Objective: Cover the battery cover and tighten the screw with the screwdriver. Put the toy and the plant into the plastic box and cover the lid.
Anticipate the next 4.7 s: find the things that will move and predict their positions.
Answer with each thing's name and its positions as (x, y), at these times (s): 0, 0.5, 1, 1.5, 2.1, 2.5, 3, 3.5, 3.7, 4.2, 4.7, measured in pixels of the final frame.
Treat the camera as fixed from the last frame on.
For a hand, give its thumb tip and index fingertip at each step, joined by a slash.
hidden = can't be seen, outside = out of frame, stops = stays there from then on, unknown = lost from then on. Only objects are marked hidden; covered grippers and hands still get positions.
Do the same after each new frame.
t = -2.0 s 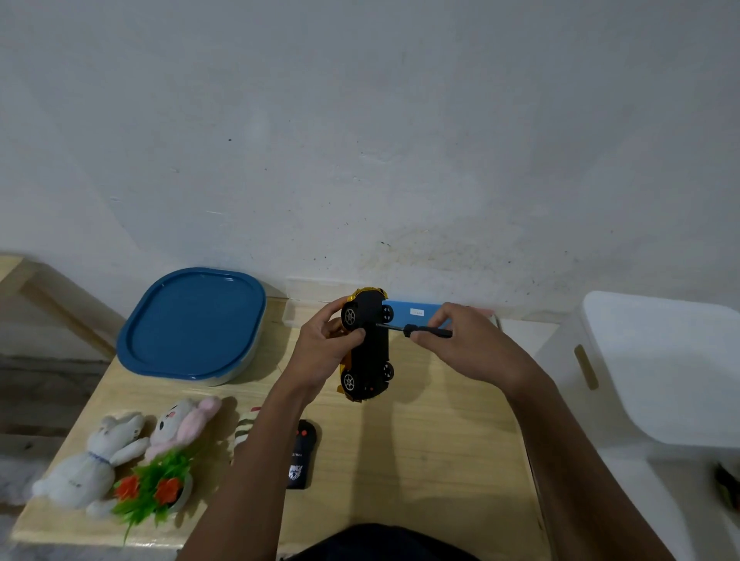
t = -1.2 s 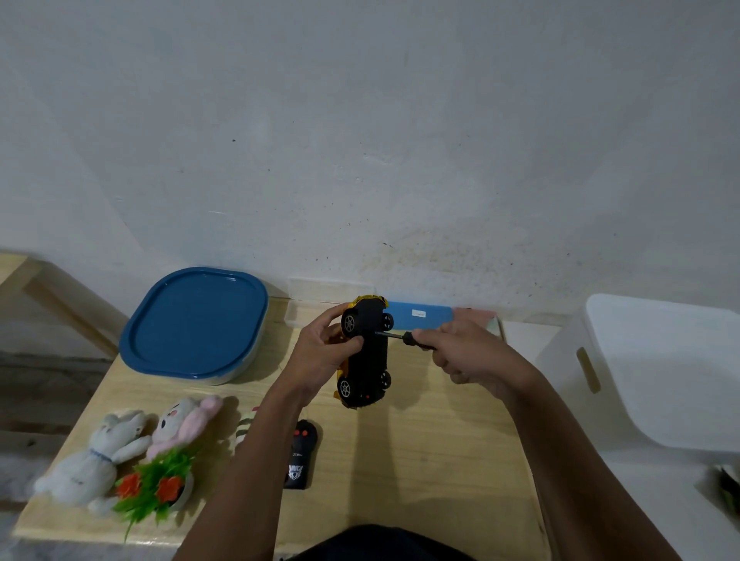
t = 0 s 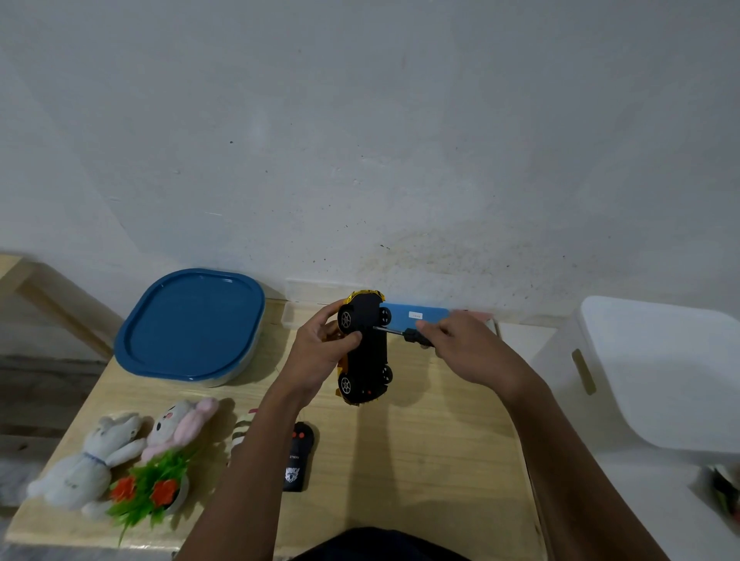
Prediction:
yellow toy car: (363, 348) (363, 352) (361, 350) (365, 355) (388, 357) (398, 361) (396, 403) (383, 399) stops
black screwdriver: (412, 335) (407, 342) (403, 341) (409, 352) (401, 331) (420, 352) (450, 342) (416, 328) (373, 316) (319, 309) (319, 309)
left hand: (361, 339)/(358, 302) (363, 342)/(361, 307) (358, 341)/(355, 305) (362, 347)/(358, 311) (383, 332)/(377, 322) (395, 349)/(383, 338) (407, 396)/(374, 376) (384, 350)/(345, 349) (310, 309)/(301, 336) (278, 319)/(286, 329) (275, 318)/(293, 327)
right hand: (416, 321)/(432, 353) (408, 329)/(412, 358) (403, 334)/(407, 355) (415, 333)/(417, 372) (361, 391)/(382, 359) (383, 386)/(383, 365) (433, 354)/(434, 364) (415, 337)/(412, 349) (374, 323)/(373, 324) (329, 312)/(326, 300) (321, 321)/(322, 315)

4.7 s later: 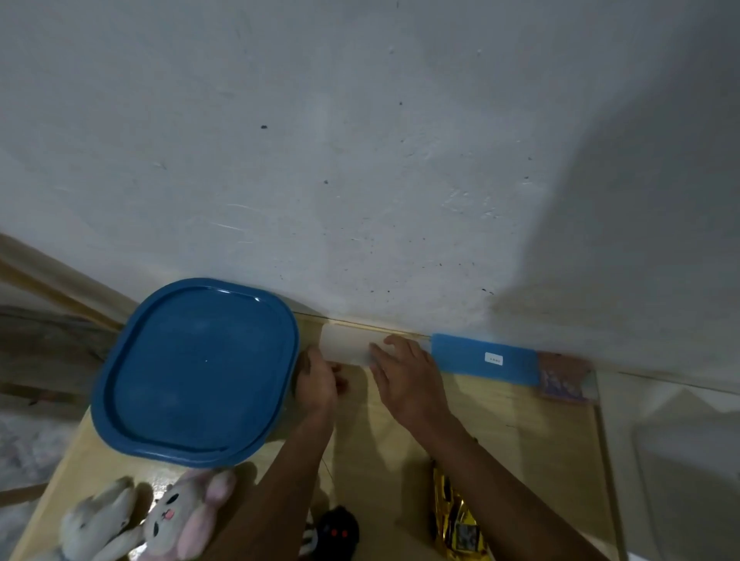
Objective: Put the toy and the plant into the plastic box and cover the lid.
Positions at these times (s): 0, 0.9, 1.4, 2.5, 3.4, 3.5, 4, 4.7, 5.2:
small clear hinged case: (363, 346) (373, 339) (408, 356) stops
blue plastic lid: (197, 371) (197, 371) (208, 367) (229, 322) (369, 392) (376, 393) stops
pink plush bunny: (185, 512) (185, 512) (185, 512) (185, 512) (185, 512) (185, 512) (200, 513) (201, 491) (201, 485)
striped cake plush: (309, 538) (309, 538) (309, 538) (309, 538) (309, 538) (309, 538) (285, 526) outside outside
left hand: (315, 349)/(337, 360) (353, 333)/(336, 337) (97, 379)/(82, 375) (88, 396)/(125, 413) (136, 476)/(110, 458) (152, 502)/(123, 478) (216, 544)/(165, 487) (206, 527)/(168, 467) (210, 510)/(163, 485)
right hand: (376, 362)/(376, 349) (392, 352)/(388, 338) (245, 450)/(237, 408) (242, 425)/(230, 397) (348, 491)/(368, 449) (324, 511)/(348, 478) outside/(307, 490) outside outside

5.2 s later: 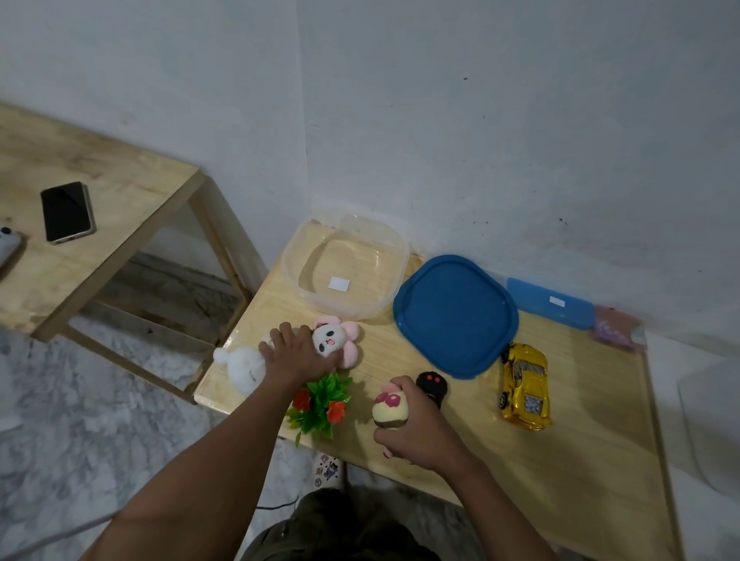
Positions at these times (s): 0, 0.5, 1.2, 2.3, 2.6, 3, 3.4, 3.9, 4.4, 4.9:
white plush bunny: (246, 369) (243, 362) (276, 356) (303, 330) (318, 258) (336, 267) (331, 290) stops
pink plush bunny: (332, 341) (291, 310) (261, 335) (272, 312) (290, 228) (319, 241) (317, 249) stops
striped cake plush: (391, 412) (392, 398) (380, 453) (382, 409) (393, 300) (366, 276) (356, 295) (367, 282) stops
small potted plant with orange flowers: (319, 406) (319, 406) (320, 405) (348, 349) (381, 233) (364, 219) (362, 241) (357, 236) stops
black remote control: (431, 389) (431, 389) (431, 389) (431, 389) (431, 389) (431, 389) (431, 389) (431, 389) (430, 394) (473, 297)
left hand: (343, 350)/(306, 337) (305, 313)/(278, 294) (298, 372)/(263, 320) (305, 346)/(273, 290) (322, 264)/(292, 209) (341, 269)/(326, 233) (316, 234)/(310, 225) (287, 243)/(287, 231) (289, 243)/(291, 235) (306, 214)/(298, 208)
right hand: (376, 435)/(380, 394) (377, 419)/(378, 374) (322, 444)/(346, 389) (329, 370)/(357, 379) (351, 246)/(366, 253) (339, 222)/(353, 241) (351, 254)/(370, 255) (398, 265)/(409, 265) (408, 380)/(430, 377) (450, 311)/(455, 304)

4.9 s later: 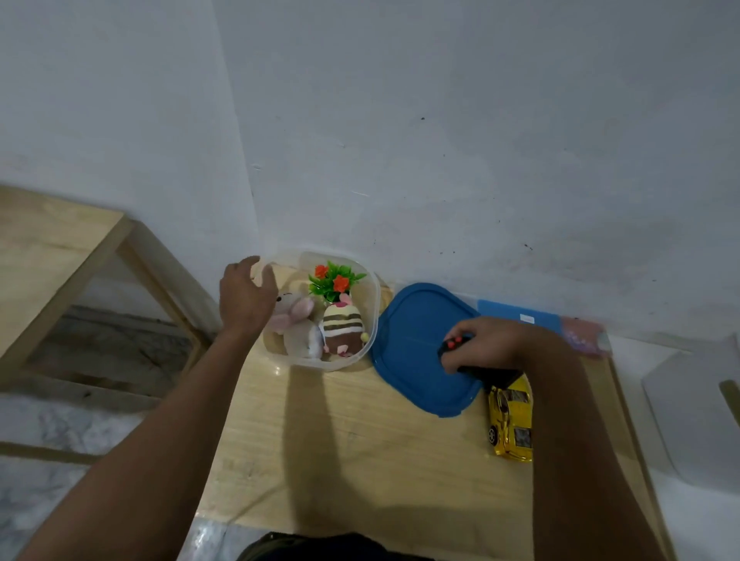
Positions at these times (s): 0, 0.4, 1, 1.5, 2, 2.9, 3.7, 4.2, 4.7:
blue plastic lid: (428, 349) (428, 349) (428, 349) (428, 349) (428, 349) (428, 349) (446, 335) (459, 323) (338, 301)
black remote control: (468, 356) (455, 290) (489, 251) (354, 268) (342, 274) (357, 299) (357, 299) (357, 299) hidden
left hand: (267, 266)/(256, 258) (388, 280)/(392, 238) (400, 242)/(406, 251) (277, 273)/(276, 279) (274, 287)/(275, 292) (259, 282)/(257, 272) (258, 283)/(256, 273) (266, 283)/(264, 272) (262, 264)/(280, 276)
right hand: (443, 369)/(445, 355) (442, 302)/(447, 284) (474, 263)/(484, 220) (350, 273)/(355, 246) (344, 272)/(342, 269) (431, 345)/(462, 333) unknown

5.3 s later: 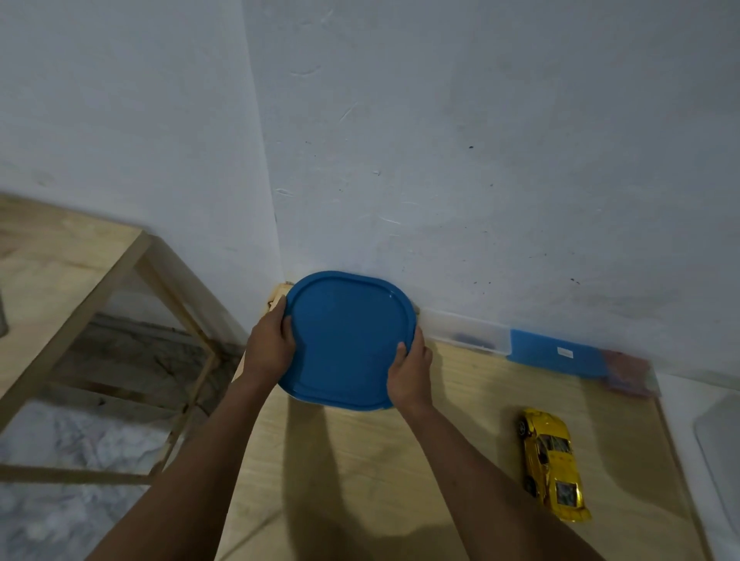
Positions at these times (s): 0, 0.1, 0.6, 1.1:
right hand: (405, 340)/(418, 321) (404, 340)/(418, 319) (390, 318)/(404, 290) (402, 311)/(407, 290)

